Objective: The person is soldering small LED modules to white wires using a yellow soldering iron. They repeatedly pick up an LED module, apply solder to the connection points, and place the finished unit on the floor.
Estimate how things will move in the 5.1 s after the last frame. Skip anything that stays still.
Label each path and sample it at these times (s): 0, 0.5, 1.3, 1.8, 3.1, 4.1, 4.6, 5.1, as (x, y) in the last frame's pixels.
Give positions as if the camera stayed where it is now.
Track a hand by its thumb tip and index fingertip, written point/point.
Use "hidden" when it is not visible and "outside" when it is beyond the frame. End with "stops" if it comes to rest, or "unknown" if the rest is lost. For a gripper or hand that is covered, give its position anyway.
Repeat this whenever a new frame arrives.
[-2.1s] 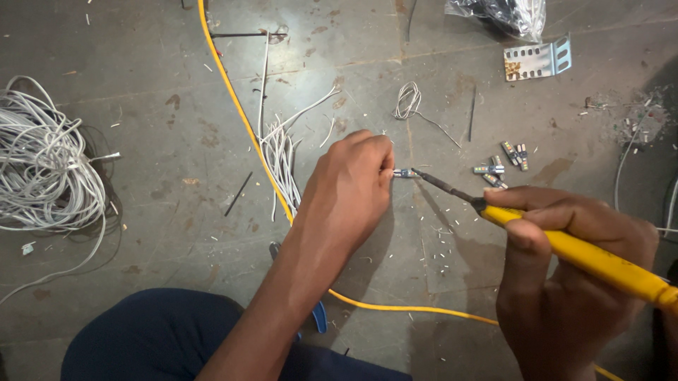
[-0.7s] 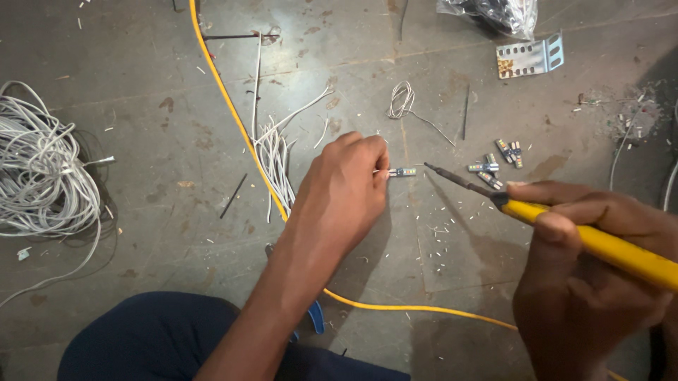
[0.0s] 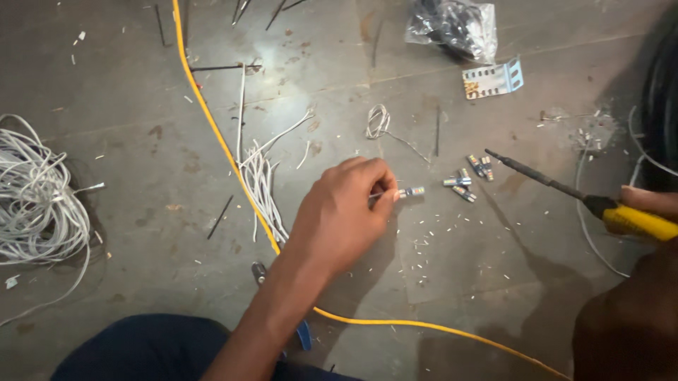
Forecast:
yellow soldering iron: (648, 225) (651, 228) (671, 228) outside (639, 228) (579, 205) stops
LED module with white wire lead: (407, 193) (409, 192) (451, 226) (507, 232) stops
short white wire: (271, 140) (271, 140) (271, 140) (271, 140) (278, 132) (279, 82) (378, 151) (383, 157)
left hand: (395, 194)/(387, 190) (392, 199)/(393, 190) (439, 232)/(440, 219) (498, 241)/(512, 216) (284, 126)/(284, 115) (294, 73)/(297, 61) (404, 152)/(395, 145) (403, 160)/(396, 155)
right hand: (637, 235)/(619, 252) (676, 243)/(639, 255) outside/(637, 249) outside/(647, 257) outside/(623, 243) (604, 193)/(594, 196) (605, 190)/(595, 193) (607, 187)/(595, 190)

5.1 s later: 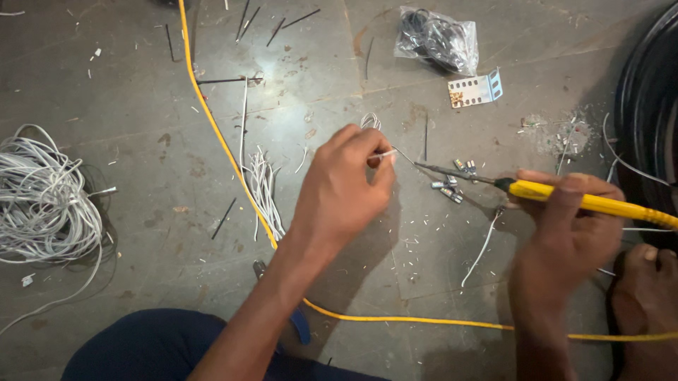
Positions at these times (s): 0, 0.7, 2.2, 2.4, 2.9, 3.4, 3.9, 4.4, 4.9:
yellow soldering iron: (551, 195) (610, 191) (599, 200) (598, 197) (571, 196) (561, 194) (560, 196) (554, 196) (552, 194)
short white wire: (373, 157) (415, 187) (336, 175) (323, 161) (325, 169) (332, 178) (332, 179) (329, 179) (335, 179)
small blue LED module: (442, 185) (441, 182) (365, 174) stops
left hand: (391, 159)/(384, 155) (428, 189)/(424, 180) (369, 184)/(361, 157) (337, 172)/(324, 150) (335, 165)/(331, 166) (339, 174)/(339, 174) (338, 178)/(337, 179) (338, 172)/(331, 172) (348, 172)/(337, 183)
right hand: (575, 180)/(566, 184) (642, 198)/(630, 189) (641, 210)/(582, 198) (639, 209)/(578, 198) (603, 205)/(558, 196) (559, 205)/(547, 183) (592, 207)/(549, 201) (591, 207)/(545, 202) (581, 198)/(545, 191)

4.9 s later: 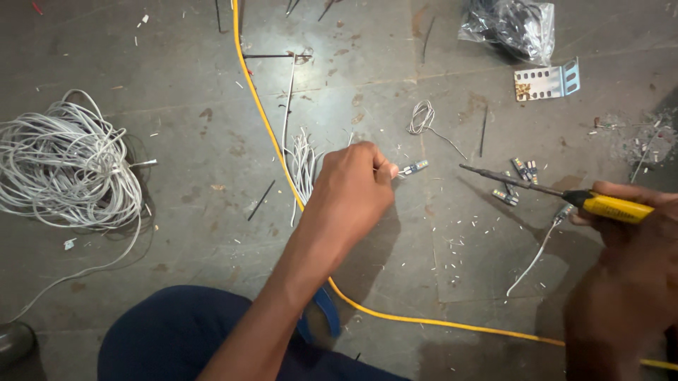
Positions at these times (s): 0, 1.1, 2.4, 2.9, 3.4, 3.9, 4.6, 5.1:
yellow soldering iron: (627, 211) (559, 187) (528, 183) (530, 186) (511, 186) (504, 181) (505, 184) (495, 182)
left hand: (392, 166)/(379, 177) (394, 175)/(368, 186) (385, 172)/(369, 180) (387, 171)/(370, 175) (391, 170)/(371, 166) stops
right hand: (666, 219)/(617, 206) (545, 196)/(623, 153) (500, 194)/(587, 148) (502, 195)/(585, 155) (475, 187)/(557, 131) (471, 182)/(543, 127) (465, 177)/(547, 132) (460, 183)/(527, 133)

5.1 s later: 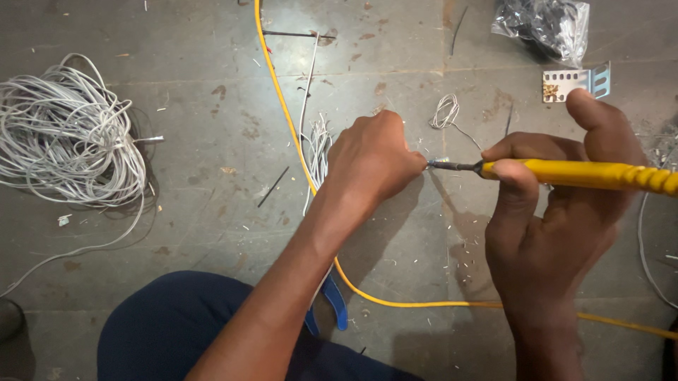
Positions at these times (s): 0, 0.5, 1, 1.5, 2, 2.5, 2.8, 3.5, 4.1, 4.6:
yellow soldering iron: (542, 171) (535, 178) (539, 178) (537, 179) (534, 180) (535, 171) (535, 179) (563, 193) (544, 182) (543, 180)
right hand: (506, 171)/(581, 123) (488, 156)/(535, 135) (500, 162)/(553, 134) (495, 167)/(549, 142) (488, 167)/(523, 168) (486, 150)/(535, 147) (483, 162)/(519, 171) (529, 177)/(576, 172) (505, 160)/(553, 162) (506, 158)/(550, 158)

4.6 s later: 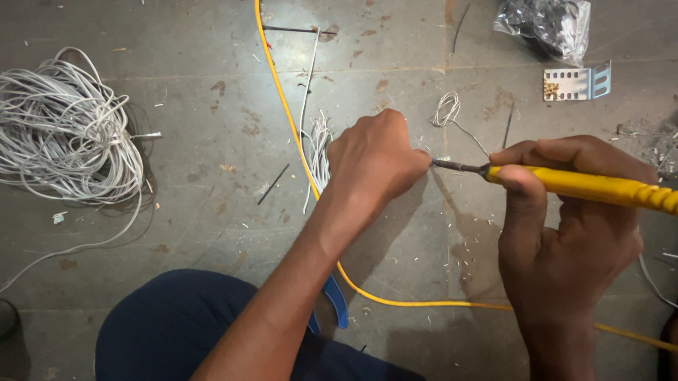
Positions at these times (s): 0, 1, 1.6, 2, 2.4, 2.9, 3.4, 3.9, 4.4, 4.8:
yellow soldering iron: (545, 180) (582, 197) (627, 235) (658, 233) outside (674, 210) (677, 214) outside (650, 196) outside
short white wire: hidden hidden (412, 164) (413, 156) (453, 151) (494, 171) (494, 169) (502, 171) (462, 160) (438, 161)
small blue LED module: (440, 160) (440, 160) (443, 160) (445, 156) (522, 164) (560, 204) (560, 209) (566, 204) (502, 179) (466, 174)
left hand: (417, 156)/(394, 149) (413, 158)/(393, 146) (421, 159)/(392, 164) (425, 153)/(399, 164) (493, 157)/(469, 165) (544, 191)/(523, 199) (547, 192)/(523, 196) (554, 193)/(530, 199) (496, 171)/(475, 172) (449, 162)/(439, 165)
right hand: (507, 158)/(550, 159) (553, 183)/(594, 179) (643, 233)/(641, 226) outside/(650, 229) (640, 195)/(672, 159) (557, 211)/(586, 194) (562, 210)/(590, 201) (563, 206)/(591, 203) (575, 195)/(585, 179) outside

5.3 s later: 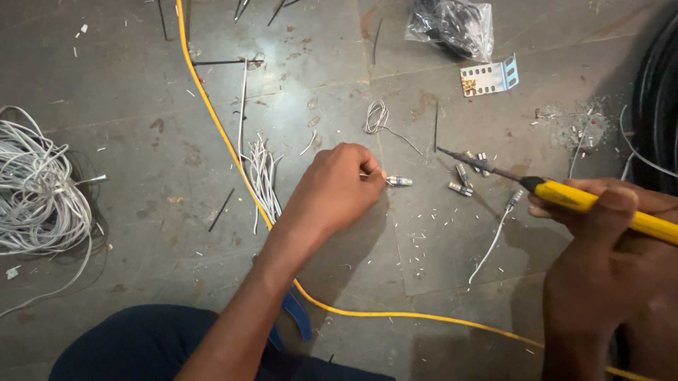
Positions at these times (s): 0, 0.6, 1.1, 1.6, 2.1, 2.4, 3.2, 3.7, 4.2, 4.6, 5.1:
yellow soldering iron: (583, 202) (555, 204) (550, 203) (560, 204) (571, 195) (542, 190) (477, 178) (594, 208) (558, 212) (520, 210) (515, 210)
short white wire: (368, 175) (367, 176) (366, 177) (367, 176) (403, 180) (396, 183) (382, 179) stops
small blue LED module: (400, 181) (399, 182) (399, 182) (400, 181) (467, 196) (454, 196) (411, 186) (410, 183) (409, 181) stops
left hand: (378, 173)/(372, 178) (378, 173)/(364, 185) (371, 175)/(367, 181) (378, 175)/(372, 180) (436, 189)/(435, 200) (433, 189)/(426, 195) (400, 181)/(385, 182) (390, 176)/(380, 178) stops
right hand: (619, 194)/(590, 197) (579, 194)/(579, 201) (576, 194)/(574, 201) (599, 182)/(592, 185) (479, 252)/(505, 219) (450, 210)/(469, 189) (415, 197)/(425, 181) (594, 211)/(585, 193) (574, 214)/(584, 200) (508, 205)/(531, 201) (502, 207)/(551, 204)

